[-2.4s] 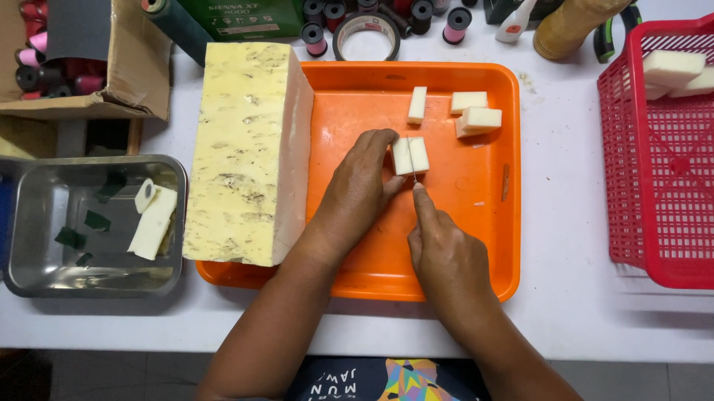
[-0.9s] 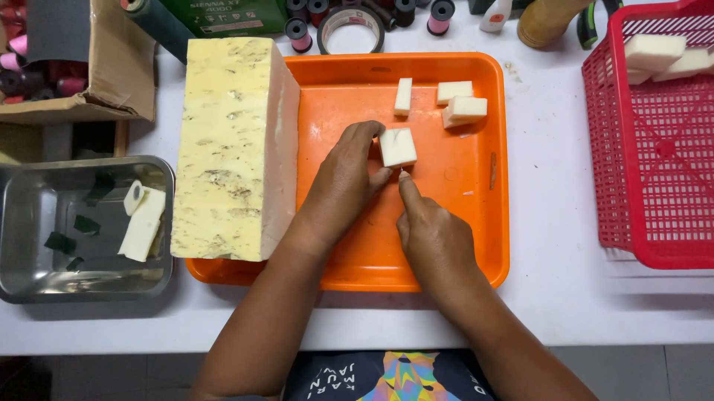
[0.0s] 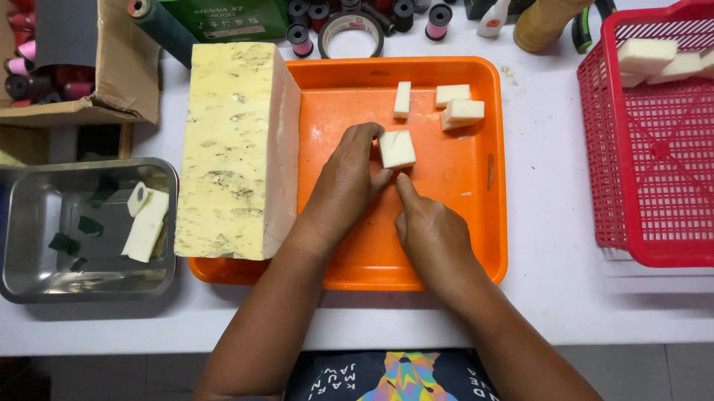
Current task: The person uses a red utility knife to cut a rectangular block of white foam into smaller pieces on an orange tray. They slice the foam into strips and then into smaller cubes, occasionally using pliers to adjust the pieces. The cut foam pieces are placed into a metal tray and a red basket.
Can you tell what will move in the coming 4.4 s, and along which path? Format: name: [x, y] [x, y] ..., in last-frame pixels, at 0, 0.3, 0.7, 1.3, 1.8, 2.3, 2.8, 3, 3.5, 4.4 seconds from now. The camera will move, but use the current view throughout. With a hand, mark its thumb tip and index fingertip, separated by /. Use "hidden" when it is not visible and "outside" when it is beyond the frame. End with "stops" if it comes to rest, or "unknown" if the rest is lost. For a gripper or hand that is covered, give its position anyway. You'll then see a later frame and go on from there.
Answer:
red utility knife: [399, 173] [400, 173] [405, 175] [407, 174] [406, 173] [402, 172] [414, 179] [417, 182] [417, 185] [412, 189]
white foam block: [394, 149] [394, 150] [396, 148] [396, 144] [392, 141] [389, 140] [378, 145] [374, 158] [376, 179] [376, 163]
small white foam slice: [406, 147] [407, 149] [410, 147] [411, 146] [410, 144] [408, 142] [420, 152] stops
left hand: [389, 177]/[383, 133] [397, 177]/[383, 131] [405, 167]/[396, 132] [408, 149]/[392, 120] [407, 149]/[380, 133] [404, 145]/[379, 133] [370, 135]/[363, 125] [369, 158]/[353, 143] [371, 207]/[362, 156] [393, 179]/[361, 153]
right hand: [411, 210]/[402, 181] [412, 211]/[400, 182] [412, 212]/[404, 187] [417, 215]/[410, 182] [415, 216]/[408, 183] [412, 207]/[402, 176] [419, 210]/[414, 183] [422, 210]/[418, 181] [423, 215]/[418, 183] [419, 221]/[413, 189]

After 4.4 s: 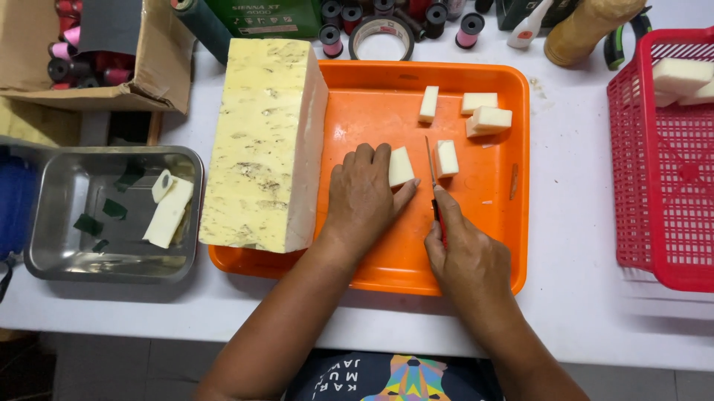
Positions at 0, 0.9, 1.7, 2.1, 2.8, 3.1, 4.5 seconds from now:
red utility knife: [435, 195] [435, 195] [444, 195] [461, 184] [457, 186] stops
left hand: [415, 183]/[385, 155] [385, 187]/[381, 135] [412, 165]/[402, 169] [397, 174]/[406, 147] [398, 179]/[389, 172] [409, 180]/[387, 189] [390, 180]/[388, 148]
right hand: [440, 227]/[436, 195] [439, 224]/[436, 189] [448, 225]/[446, 190] [463, 214]/[464, 181] [460, 217]/[461, 183] stops

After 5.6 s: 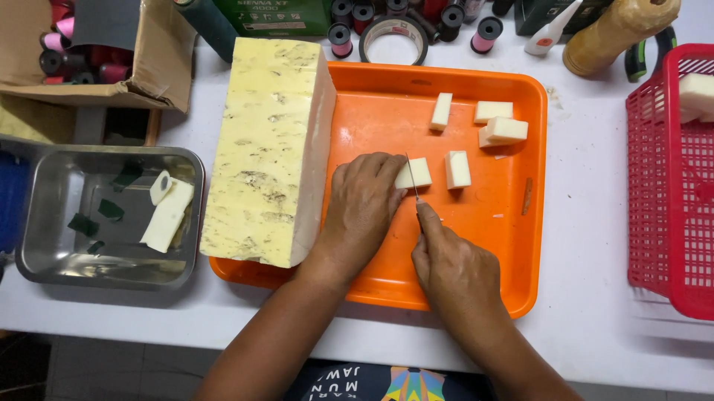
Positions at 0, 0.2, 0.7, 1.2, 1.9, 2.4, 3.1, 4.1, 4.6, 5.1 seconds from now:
red utility knife: [418, 202] [418, 202] [427, 205] [431, 205] stops
white foam block: [413, 174] [413, 174] [406, 174] [418, 176] [405, 174] [398, 186] [397, 180] [398, 172] [406, 188] [402, 172]
left hand: [397, 190]/[405, 165] [400, 188]/[406, 166] [422, 213]/[393, 158] [388, 204]/[411, 147] [403, 210]/[389, 152] [401, 199]/[401, 159] [394, 196]/[389, 152] [392, 189]/[390, 153] [404, 216]/[390, 186] [399, 200]/[390, 184]
right hand: [427, 240]/[424, 207] [427, 240]/[424, 207] [435, 237]/[433, 203] [435, 236]/[436, 200] [435, 239]/[431, 203] [442, 235]/[438, 201] stops

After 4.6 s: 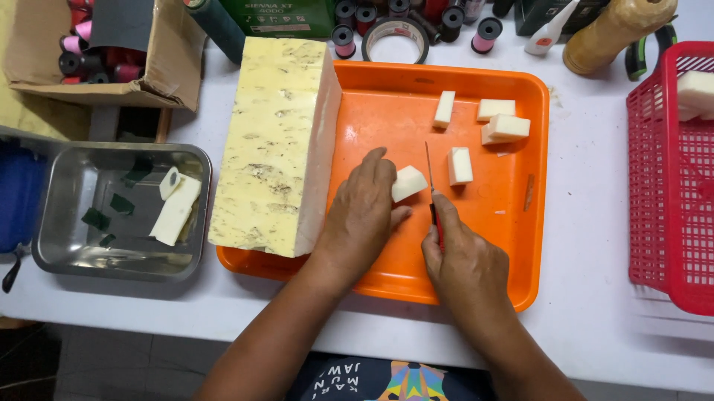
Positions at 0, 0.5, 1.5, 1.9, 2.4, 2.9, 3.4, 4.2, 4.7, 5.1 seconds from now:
red utility knife: [433, 199] [435, 200] [415, 191] stops
white foam block: [407, 184] [403, 169] [398, 162] stops
left hand: [405, 212]/[391, 182] [400, 196]/[391, 180] [395, 181]/[398, 162] [391, 180]/[398, 165] [387, 180]/[398, 165] [386, 181]/[399, 166] [386, 180]/[397, 168] [384, 182]/[398, 170] [389, 184]/[398, 167] [391, 183]/[399, 168]
right hand: [438, 232]/[435, 200] [439, 232]/[438, 200] [425, 230]/[420, 198] [422, 227]/[417, 197] [421, 228]/[415, 197] [422, 229]/[416, 197] [422, 229]/[415, 197] [421, 223]/[412, 191] stops

